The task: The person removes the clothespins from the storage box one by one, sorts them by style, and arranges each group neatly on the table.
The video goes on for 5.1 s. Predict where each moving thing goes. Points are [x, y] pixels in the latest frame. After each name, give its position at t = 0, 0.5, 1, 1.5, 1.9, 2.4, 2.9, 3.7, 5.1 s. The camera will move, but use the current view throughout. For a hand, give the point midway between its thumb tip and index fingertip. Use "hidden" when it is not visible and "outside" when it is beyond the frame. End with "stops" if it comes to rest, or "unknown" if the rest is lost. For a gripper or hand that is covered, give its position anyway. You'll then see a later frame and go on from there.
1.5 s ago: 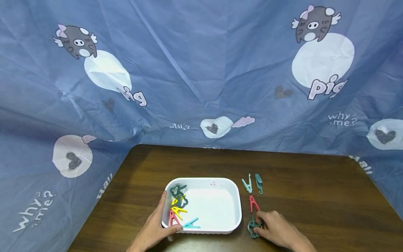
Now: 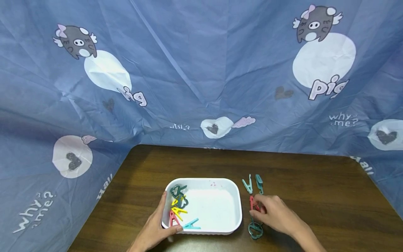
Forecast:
light blue clothespin: [191, 225] [191, 225] [191, 225] [191, 225] [191, 225] [190, 222] [190, 222] [190, 222] [193, 215]
right hand: [247, 206] [228, 199] [205, 203] [194, 208] [190, 211] [188, 216] [190, 217] [193, 219] [194, 212]

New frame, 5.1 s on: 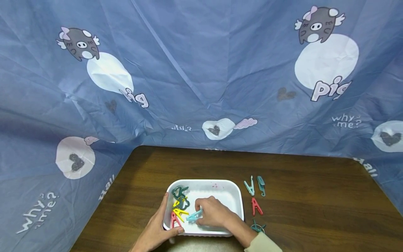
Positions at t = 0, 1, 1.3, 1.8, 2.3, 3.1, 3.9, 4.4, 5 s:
light blue clothespin: [195, 216] [213, 202] [221, 200] [237, 197] [249, 198] [265, 202] [270, 205] stops
right hand: [196, 213] [213, 200] [220, 198] [236, 196] [247, 197] [262, 202] [267, 205] stops

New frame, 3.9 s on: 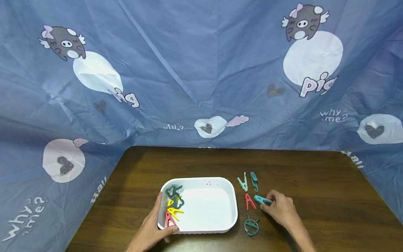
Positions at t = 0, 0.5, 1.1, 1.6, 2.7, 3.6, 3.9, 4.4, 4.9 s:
right hand: [259, 200] [260, 201] [260, 200] [259, 200] [258, 192] [226, 184] [209, 185] [191, 193] [180, 203]

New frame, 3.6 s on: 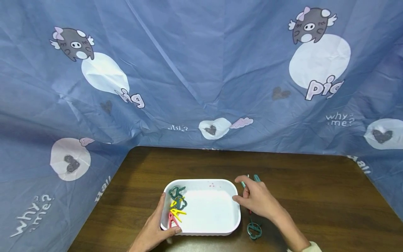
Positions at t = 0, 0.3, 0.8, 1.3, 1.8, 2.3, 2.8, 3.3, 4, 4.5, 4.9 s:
right hand: [230, 186] [213, 187] [194, 195] [183, 204] [175, 213] [170, 217] [172, 219] [173, 218] stops

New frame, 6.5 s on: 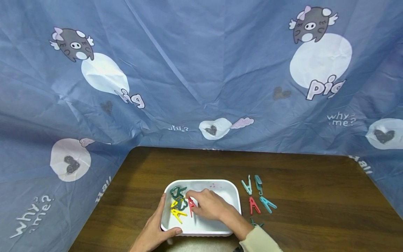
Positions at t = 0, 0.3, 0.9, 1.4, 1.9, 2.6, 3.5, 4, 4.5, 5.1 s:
red clothespin: [191, 206] [195, 204] [206, 199] [213, 197] [222, 193] [235, 191] [256, 190] [268, 190] [278, 195] [282, 199]
right hand: [188, 199] [192, 198] [203, 194] [209, 191] [217, 188] [230, 186] [250, 184] [261, 184] [271, 188] [275, 193]

